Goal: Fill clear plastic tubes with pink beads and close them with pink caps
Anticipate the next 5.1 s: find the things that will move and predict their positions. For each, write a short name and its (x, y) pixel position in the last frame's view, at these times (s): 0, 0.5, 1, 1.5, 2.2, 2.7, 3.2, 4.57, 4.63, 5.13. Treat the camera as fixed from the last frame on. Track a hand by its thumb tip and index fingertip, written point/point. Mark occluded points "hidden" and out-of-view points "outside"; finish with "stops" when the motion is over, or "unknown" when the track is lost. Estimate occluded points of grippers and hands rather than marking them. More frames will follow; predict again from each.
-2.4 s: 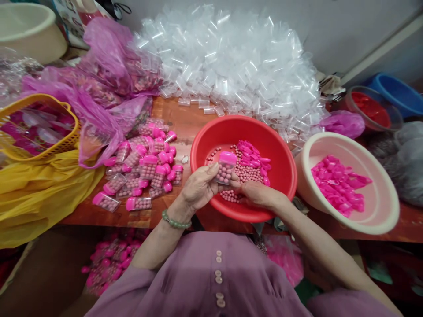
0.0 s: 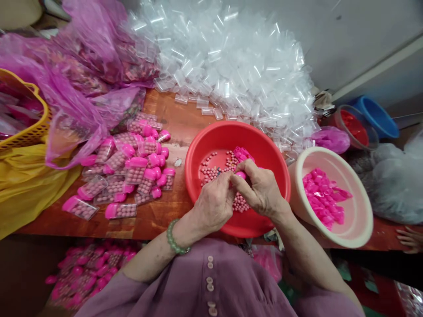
clear bead-filled tube with pink flip cap: (237, 180) (236, 182) (237, 180) (233, 184) (223, 190) (222, 194) (219, 183) (221, 180) (221, 181) (220, 177)
left hand: (239, 186)/(241, 186) (238, 187)/(243, 185) (233, 186)/(238, 189) (234, 181)/(242, 190) (228, 178)/(227, 200) (228, 182)/(226, 203) (223, 171)/(229, 185) (207, 148)/(242, 177) (208, 149)/(242, 179) (207, 146)/(242, 169)
right hand: (232, 175)/(237, 179) (235, 184)/(236, 183) (229, 176)/(236, 181) (227, 192)/(231, 181) (233, 199)/(235, 190) (245, 184)/(236, 183) (232, 154)/(230, 155) (243, 141)/(231, 129) (241, 136)/(223, 130) (244, 152)/(231, 149)

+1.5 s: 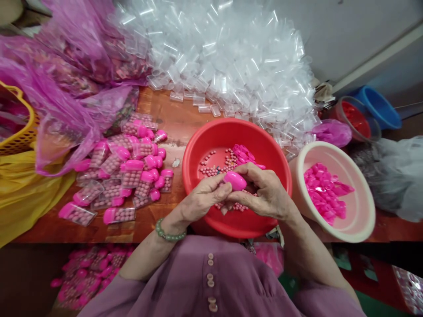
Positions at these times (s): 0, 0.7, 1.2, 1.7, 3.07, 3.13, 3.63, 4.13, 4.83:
clear bead-filled tube with pink flip cap: (232, 186) (222, 193) (220, 197) (217, 186) (220, 182) (220, 183) (219, 178) stops
left hand: (233, 183)/(241, 191) (226, 181)/(227, 203) (227, 186)/(225, 206) (221, 174)/(228, 187) (203, 150)/(241, 178) (204, 150)/(242, 180) (204, 147)/(241, 169) (205, 146)/(241, 160) (204, 147)/(238, 162)
right hand: (227, 195)/(230, 182) (232, 203)/(234, 192) (244, 186)/(235, 185) (230, 154)/(229, 156) (242, 141)/(228, 128) (239, 136)/(220, 129) (243, 153)/(229, 149) (226, 198)/(218, 195) (236, 209)/(230, 212)

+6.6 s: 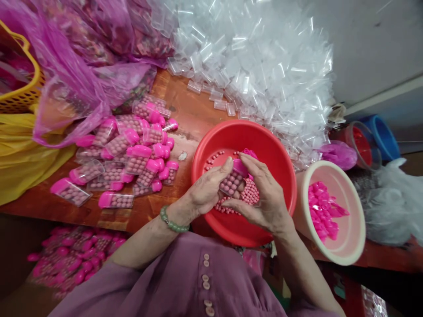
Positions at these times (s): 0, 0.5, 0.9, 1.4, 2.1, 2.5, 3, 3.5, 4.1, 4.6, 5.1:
clear bead-filled tube with pink flip cap: (233, 179) (235, 180) (234, 173) (236, 177) (243, 174) (248, 180) (251, 185) (252, 185) (177, 153) (115, 126) (115, 126)
left hand: (234, 156)/(247, 175) (241, 164)/(244, 184) (238, 161)/(247, 176) (252, 181)/(247, 184) (250, 174)/(252, 172) (246, 189)/(257, 170) (247, 187)/(256, 170) (249, 188)/(254, 174) (145, 125)/(135, 115) (203, 156)/(208, 150) (231, 178)/(234, 153)
right hand: (224, 201)/(239, 157) (222, 189)/(249, 158) (223, 186)/(247, 151) (228, 190)/(241, 163) (230, 190)/(245, 154) (276, 148)/(227, 154) (254, 146)/(224, 161) (245, 151)/(229, 167) (262, 165)/(248, 163) (213, 187)/(207, 171) (241, 171)/(236, 161)

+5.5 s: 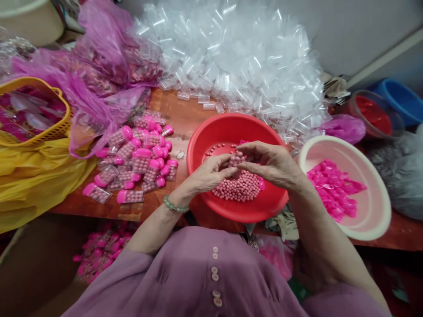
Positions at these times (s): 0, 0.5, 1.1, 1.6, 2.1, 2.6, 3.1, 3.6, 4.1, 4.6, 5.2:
clear bead-filled tube: (235, 160) (244, 168) (239, 165) (236, 160) (229, 155) (228, 156) (228, 163) (226, 170) (228, 158) (225, 159) (219, 157)
pink flip cap: hidden hidden hidden hidden (250, 156) (263, 140) (237, 153) (237, 158) (238, 148) (233, 154) (227, 152)
left hand: (243, 170)/(250, 163) (246, 176)/(245, 171) (248, 172)/(244, 168) (243, 169)/(241, 166) (236, 163)/(236, 156) (233, 162)/(237, 154) (232, 165)/(235, 163) (235, 168)/(236, 172) (231, 165)/(238, 157) (235, 162)/(238, 164) (232, 156)/(237, 144)
right hand: (238, 166)/(232, 152) (245, 179)/(240, 156) (243, 173)/(240, 156) (249, 160)/(247, 153) (246, 164)/(242, 164) (258, 146)/(256, 147) (242, 154)/(232, 154) (241, 157)/(233, 158) (245, 148)/(242, 144) (238, 154)/(238, 153) (230, 151)/(229, 152)

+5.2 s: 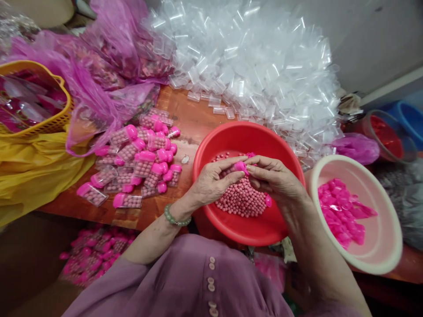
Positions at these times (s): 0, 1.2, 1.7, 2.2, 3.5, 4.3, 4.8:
clear bead-filled tube: (231, 172) (233, 163) (234, 165) (234, 169) (233, 164) stops
pink flip cap: (241, 167) (243, 156) (244, 159) (243, 165) (239, 153) (237, 149) (238, 153)
left hand: (248, 174)/(253, 160) (248, 168)/(253, 159) (245, 169)/(253, 160) (246, 173)/(254, 168) (243, 153)/(248, 162) (238, 149)/(245, 159) (239, 149)/(243, 159)
right hand: (246, 169)/(242, 168) (245, 159)/(239, 142) (246, 162)/(242, 150) (246, 169)/(240, 157) (220, 176)/(241, 138) (220, 173)/(237, 136) (223, 170)/(232, 143)

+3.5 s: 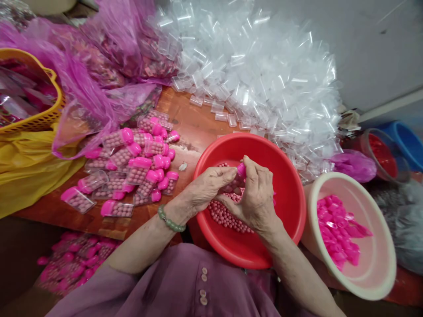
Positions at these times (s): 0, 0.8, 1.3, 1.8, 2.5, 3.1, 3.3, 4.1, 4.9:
clear bead-filled tube: (235, 180) (233, 179) (233, 182) (235, 178) (235, 179) (236, 191) (234, 189) (241, 218) (267, 310)
pink flip cap: (241, 170) (239, 166) (240, 171) (242, 165) (238, 166) (239, 180) (237, 177) (244, 204) (268, 287)
left hand: (247, 172)/(250, 179) (242, 168)/(248, 177) (243, 168)/(245, 177) (243, 167)/(250, 171) (248, 175)/(246, 174) (245, 201)/(253, 176) (249, 205)/(253, 173) (241, 236)/(257, 202) outside/(270, 293)
right hand: (219, 191)/(244, 155) (220, 188)/(241, 153) (223, 186)/(235, 160) (220, 187)/(239, 153) (224, 182)/(234, 158) (225, 205)/(232, 158) (224, 200)/(221, 174) (266, 203)/(249, 183) (242, 280)/(273, 283)

